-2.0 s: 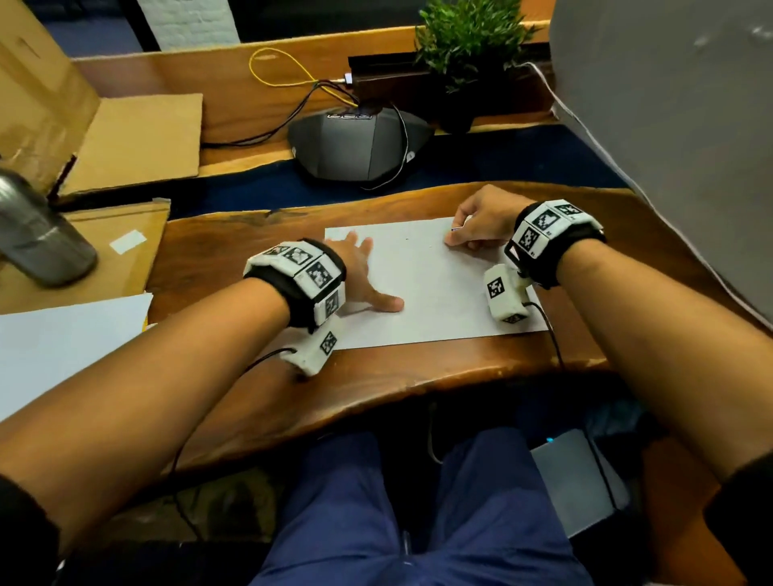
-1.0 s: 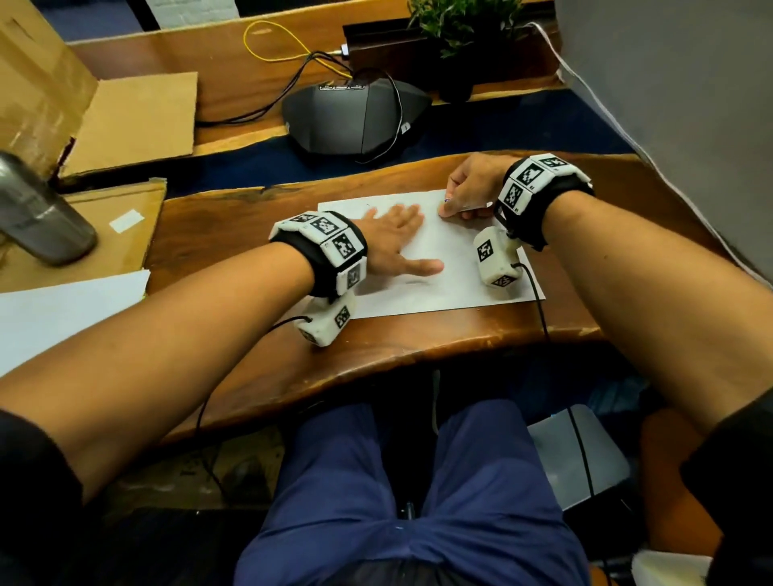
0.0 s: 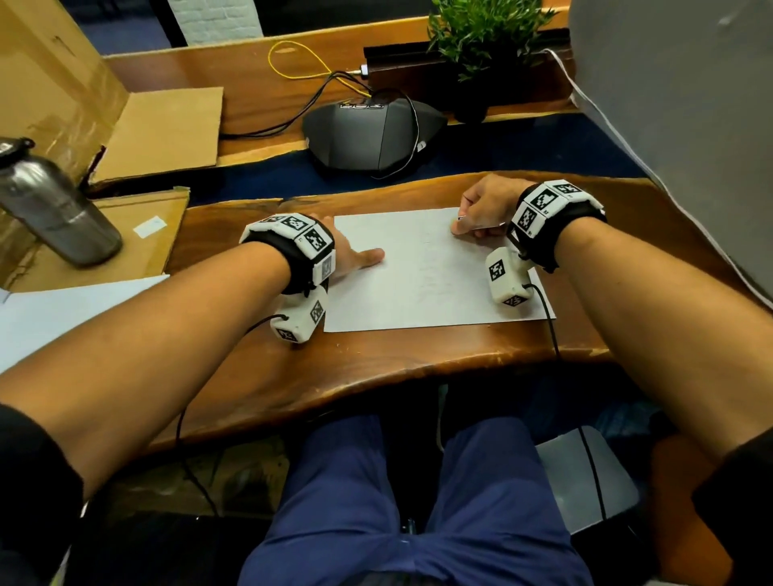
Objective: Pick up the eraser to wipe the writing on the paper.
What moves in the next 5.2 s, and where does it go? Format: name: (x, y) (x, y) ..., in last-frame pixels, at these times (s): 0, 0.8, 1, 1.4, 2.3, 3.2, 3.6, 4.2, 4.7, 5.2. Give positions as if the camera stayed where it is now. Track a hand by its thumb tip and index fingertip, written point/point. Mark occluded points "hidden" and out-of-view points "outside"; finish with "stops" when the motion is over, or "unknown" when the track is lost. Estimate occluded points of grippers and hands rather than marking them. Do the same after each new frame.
white sheet of paper: (432, 266) (433, 267) (434, 267) (433, 267) (432, 266) (434, 267) (432, 266) (424, 287) stops
small white eraser: (458, 222) (429, 213) (436, 209) hidden hidden (472, 221) (473, 221) (458, 234) (455, 233) (397, 227)
left hand: (382, 256)/(327, 221) (433, 279)/(409, 213) (435, 280)/(411, 213) (436, 279)/(411, 210) (434, 280)/(401, 206) (432, 278)/(399, 212) (444, 286)/(446, 228) (441, 295)/(448, 240) (407, 307)/(389, 228) (408, 309)/(387, 223)
right hand: (452, 230)/(463, 227) (429, 223)/(432, 217) (431, 218)/(438, 210) (415, 228)/(426, 217) (414, 213)/(422, 209) (466, 230)/(474, 226) (467, 232)/(475, 226) (453, 248)/(461, 236) (452, 246)/(458, 235) (402, 228)/(399, 222)

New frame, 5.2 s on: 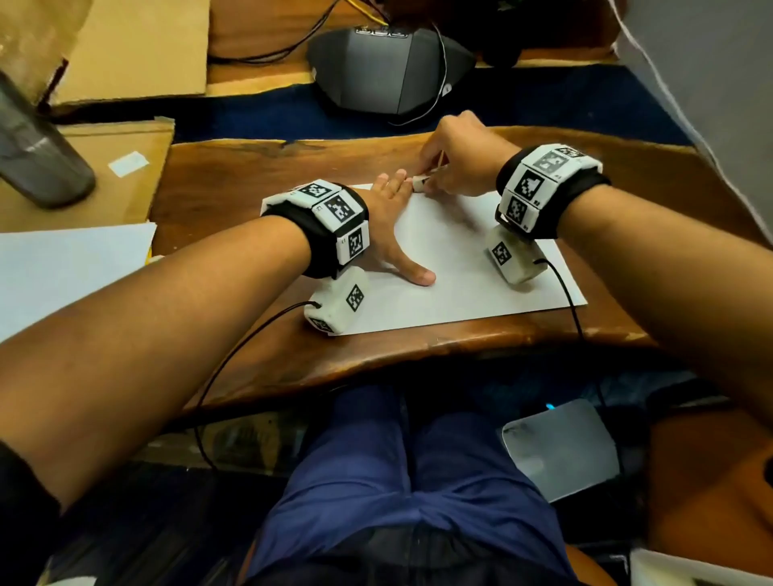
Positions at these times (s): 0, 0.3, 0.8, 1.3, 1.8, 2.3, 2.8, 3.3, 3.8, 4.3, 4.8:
white sheet of paper: (442, 251) (443, 251) (442, 253) (441, 251) (441, 254) (441, 254) (441, 253) (440, 252) (441, 252) (437, 251) (436, 272)
small white eraser: (419, 184) (436, 220) (424, 198) (421, 182) (419, 182) (420, 187) (430, 198) (438, 210) (435, 216) (457, 198) (473, 237)
left hand: (432, 279)/(407, 178) (437, 278)/(407, 178) (436, 279)/(404, 177) (433, 279)/(404, 177) (432, 279)/(403, 178) (433, 279)/(403, 177) (433, 278)/(403, 177) (433, 278)/(402, 176) (433, 279)/(401, 175) (429, 280)/(405, 177) (435, 284)/(436, 196)
right hand: (425, 185)/(421, 178) (440, 221)/(432, 215) (431, 207)/(427, 198) (428, 192)/(422, 181) (422, 190)/(415, 177) (421, 193)/(416, 184) (437, 201)/(429, 193) (444, 214)/(438, 207) (440, 228)/(432, 215) (460, 208)/(455, 199) (474, 244)/(472, 236)

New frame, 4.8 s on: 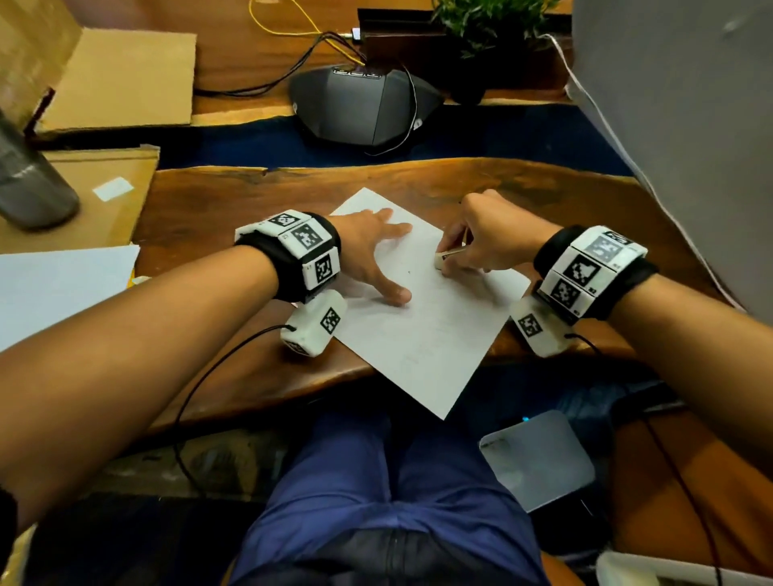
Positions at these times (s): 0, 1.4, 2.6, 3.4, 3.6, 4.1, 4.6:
white sheet of paper: (408, 290) (404, 292) (402, 293) (403, 292) (404, 292) (413, 272) (410, 275)
small white eraser: (442, 257) (429, 234) (416, 235) (395, 263) (422, 224) (436, 228) (414, 251)
left hand: (407, 301)/(408, 220) (409, 309)/(414, 222) (409, 310)/(413, 222) (410, 311)/(412, 218) (407, 310)/(404, 215) (413, 299)/(411, 216) (388, 326)/(402, 225)
right hand: (442, 264)/(441, 257) (423, 241)/(429, 238) (413, 242)/(419, 236) (393, 272)/(395, 271) (416, 229)/(426, 225) (428, 236)/(433, 226) (407, 259)/(411, 252)

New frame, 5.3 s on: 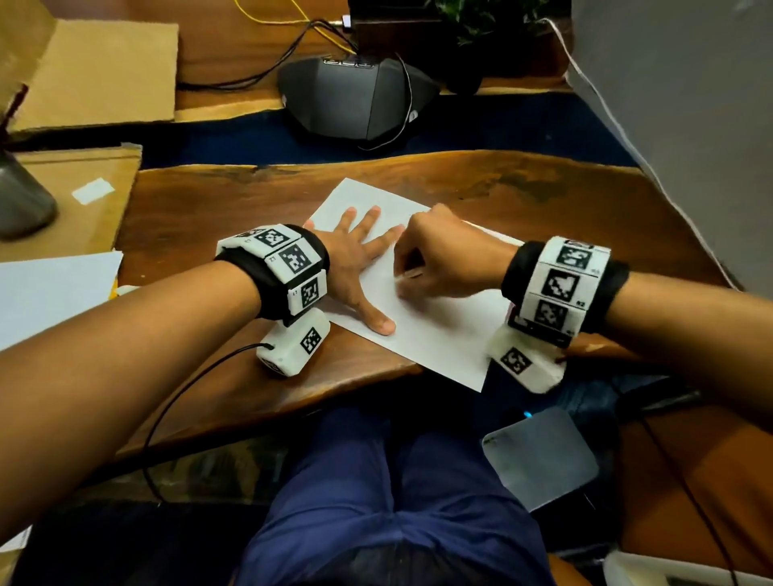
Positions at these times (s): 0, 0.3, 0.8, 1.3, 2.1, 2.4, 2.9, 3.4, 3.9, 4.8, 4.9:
small white eraser: (405, 277) (407, 278) (417, 235) (399, 258) (384, 268) (379, 271) (394, 236) (374, 273) hidden hidden hidden
left hand: (387, 332)/(400, 224) (389, 332)/(400, 224) (392, 334)/(401, 224) (389, 333)/(400, 228) (390, 334)/(399, 227) (388, 334)/(394, 229) (389, 333)/(397, 223) (387, 333)/(395, 236) (374, 269)/(369, 215) (421, 353)/(441, 289) (402, 327)/(421, 256)
right hand: (404, 286)/(407, 284) (403, 289)/(408, 286) (414, 245)/(419, 243) (398, 269)/(409, 270) (386, 276)/(391, 275) (378, 281)/(386, 280) (391, 246)/(401, 244) (376, 284)/(388, 282) (439, 252)/(450, 253) stops

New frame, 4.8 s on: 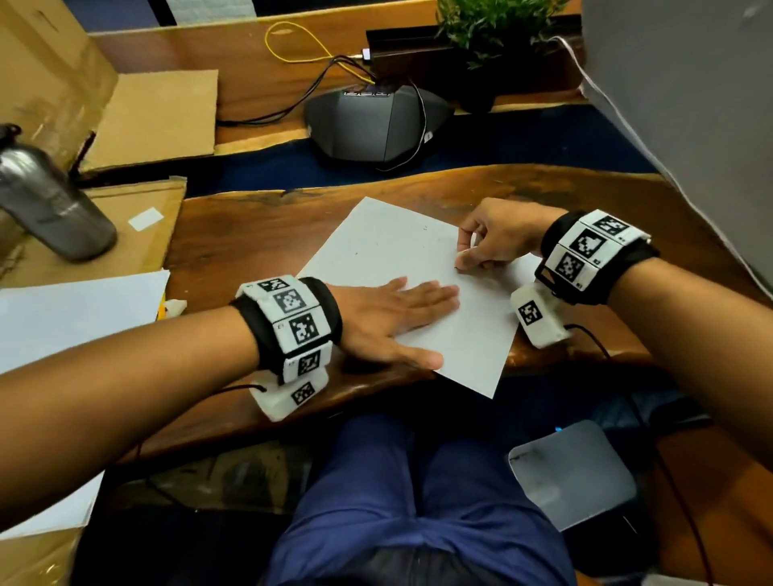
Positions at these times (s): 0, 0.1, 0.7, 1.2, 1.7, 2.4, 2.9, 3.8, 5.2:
small white eraser: hidden hidden (404, 249) (417, 237) (462, 251) (456, 245) (453, 258) (414, 268) (444, 253)
left hand: (435, 359)/(455, 298) (418, 334)/(435, 267) (389, 324)/(394, 236) (392, 321)/(395, 234) (397, 310)/(368, 240) (359, 307)/(320, 249) (382, 328)/(412, 246) (382, 335)/(413, 247) (381, 337)/(412, 246)
right hand: (454, 266)/(465, 263) (455, 265)/(465, 262) (405, 253)/(405, 252) (417, 242)/(423, 243) (459, 258)/(467, 258) (450, 256)/(458, 250) (451, 264)/(456, 257) (411, 279)/(414, 275) (440, 260)/(449, 260)

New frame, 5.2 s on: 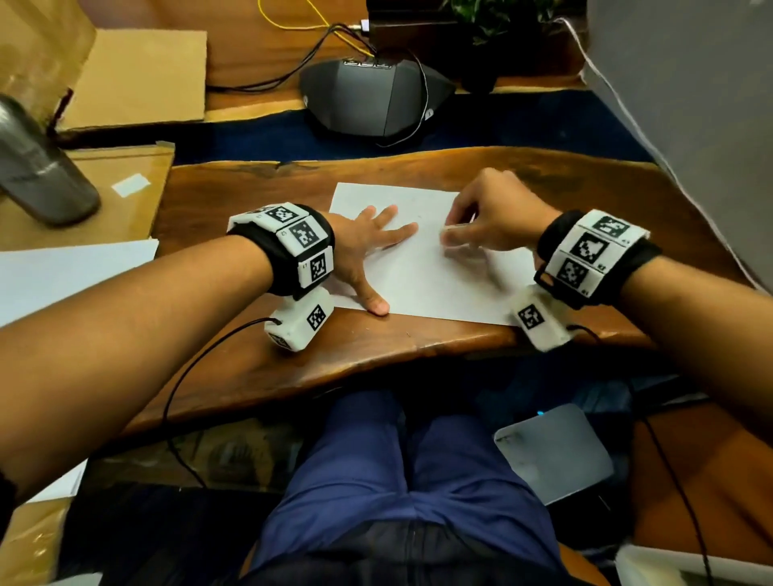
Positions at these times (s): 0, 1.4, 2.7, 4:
left hand: (380, 314)/(413, 224) (450, 262)/(439, 206) (424, 249)/(407, 193) (408, 302)/(432, 223)

